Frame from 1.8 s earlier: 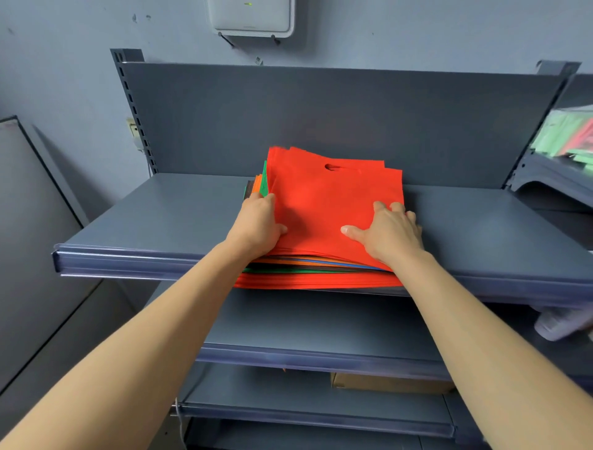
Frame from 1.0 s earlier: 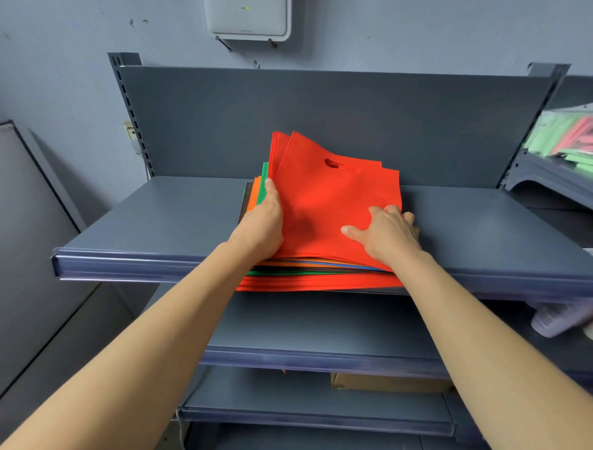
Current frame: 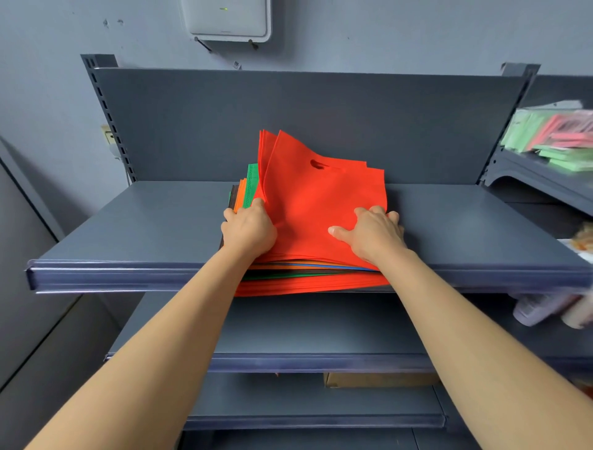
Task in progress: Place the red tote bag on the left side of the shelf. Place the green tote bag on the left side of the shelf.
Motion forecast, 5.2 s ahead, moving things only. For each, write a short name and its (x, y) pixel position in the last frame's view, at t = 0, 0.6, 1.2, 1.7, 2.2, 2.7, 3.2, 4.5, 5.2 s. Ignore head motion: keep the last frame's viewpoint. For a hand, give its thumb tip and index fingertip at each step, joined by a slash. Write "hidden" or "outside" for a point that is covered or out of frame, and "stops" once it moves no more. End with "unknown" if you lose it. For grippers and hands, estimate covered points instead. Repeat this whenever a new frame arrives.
bunch of red tote bags: (319, 206) (323, 205) (318, 204) (237, 218) (252, 214) (129, 192) outside hidden hidden
left hand: (258, 223)/(258, 211) (260, 226)/(273, 218) (248, 212)/(256, 209) (173, 235)/(163, 226) (192, 218)/(207, 216) (34, 239)/(50, 217) outside unknown
right hand: (331, 223)/(357, 212) (331, 224)/(357, 214) (334, 219)/(357, 207) (279, 218)/(303, 209) (299, 214)/(292, 197) (216, 184)/(209, 169) outside unknown

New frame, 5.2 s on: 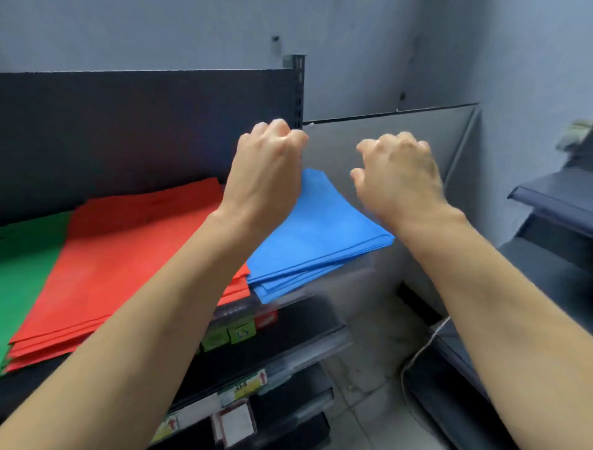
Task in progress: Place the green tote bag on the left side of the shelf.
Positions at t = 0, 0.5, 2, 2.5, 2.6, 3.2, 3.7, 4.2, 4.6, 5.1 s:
left hand: (277, 158)/(291, 146) outside outside outside outside outside outside outside outside outside
right hand: (362, 160)/(366, 153) outside outside outside outside outside outside outside outside outside

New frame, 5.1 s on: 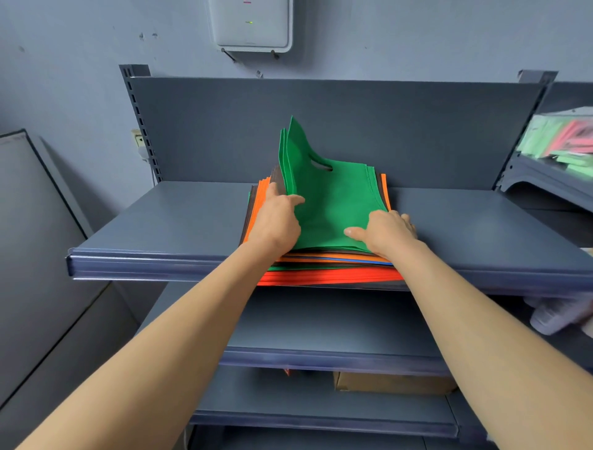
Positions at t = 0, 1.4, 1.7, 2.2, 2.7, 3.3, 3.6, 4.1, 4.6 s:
bunch of green tote bags: (332, 201) (287, 217) (278, 193) (67, 255) hidden hidden hidden hidden hidden
left hand: (278, 220)/(298, 193) (222, 221)/(227, 204) (204, 213)/(213, 177) outside unknown
right hand: (346, 225)/(371, 227) (318, 214)/(333, 199) (328, 182)/(334, 165) (187, 249)/(176, 203) unknown

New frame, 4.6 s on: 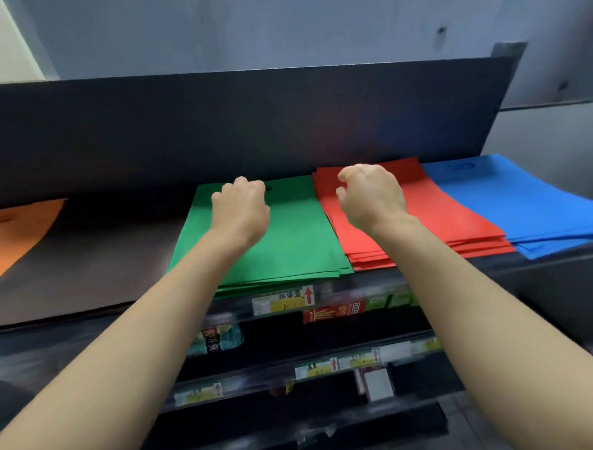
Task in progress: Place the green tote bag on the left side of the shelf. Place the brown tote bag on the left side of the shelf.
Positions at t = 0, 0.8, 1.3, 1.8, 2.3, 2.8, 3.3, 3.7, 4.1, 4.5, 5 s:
left hand: (261, 202)/(255, 190) outside outside outside outside outside outside outside outside outside outside
right hand: (345, 184)/(344, 177) outside unknown

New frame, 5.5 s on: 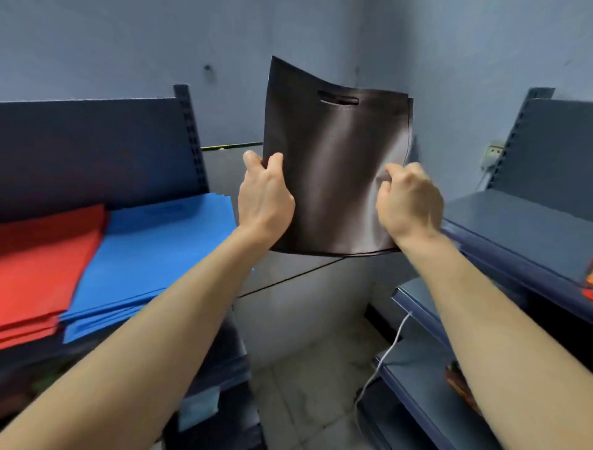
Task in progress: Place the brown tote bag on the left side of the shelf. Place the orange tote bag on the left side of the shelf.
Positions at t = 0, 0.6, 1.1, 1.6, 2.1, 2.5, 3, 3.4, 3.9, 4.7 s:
bunch of brown tote bags: (335, 167) outside hidden hidden hidden outside hidden hidden hidden hidden
left hand: (267, 185)/(274, 153) outside unknown
right hand: (397, 178)/(391, 178) (57, 181)/(56, 173) outside outside outside outside outside outside unknown

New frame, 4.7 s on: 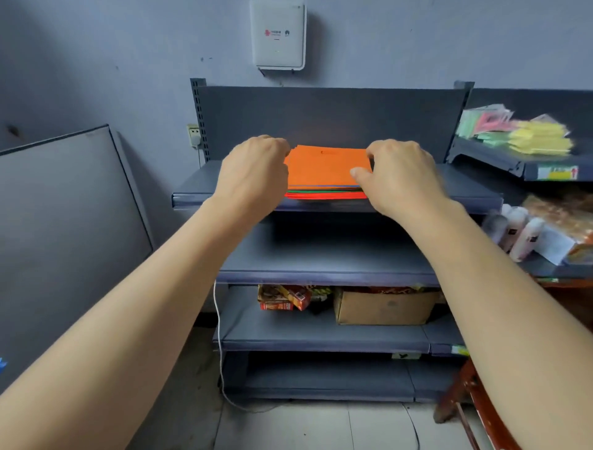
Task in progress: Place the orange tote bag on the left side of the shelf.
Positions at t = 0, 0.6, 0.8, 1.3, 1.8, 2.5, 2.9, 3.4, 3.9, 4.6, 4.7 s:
bunch of orange tote bags: (324, 167) (324, 167) (324, 167) (333, 165) (331, 162) (336, 163) (333, 163) (299, 166) (297, 166) (213, 150) (193, 153)
left hand: (271, 157)/(279, 149) (280, 154)/(280, 156) (290, 166)/(290, 162) (302, 177)/(293, 180) (301, 175)/(301, 161) (300, 171)/(310, 160) (298, 169)/(308, 156) (264, 166)/(265, 169) (260, 162)/(269, 160) (167, 159)/(175, 157) (143, 165)/(152, 162)
right hand: (354, 163)/(371, 163) (343, 151)/(356, 157) (348, 154)/(360, 156) (346, 174)/(362, 179) (342, 178)/(358, 177) (342, 177)/(358, 175) (343, 178)/(358, 176) (325, 168)/(337, 172) (320, 162)/(318, 156) (253, 141)/(244, 139) (236, 144)/(226, 141)

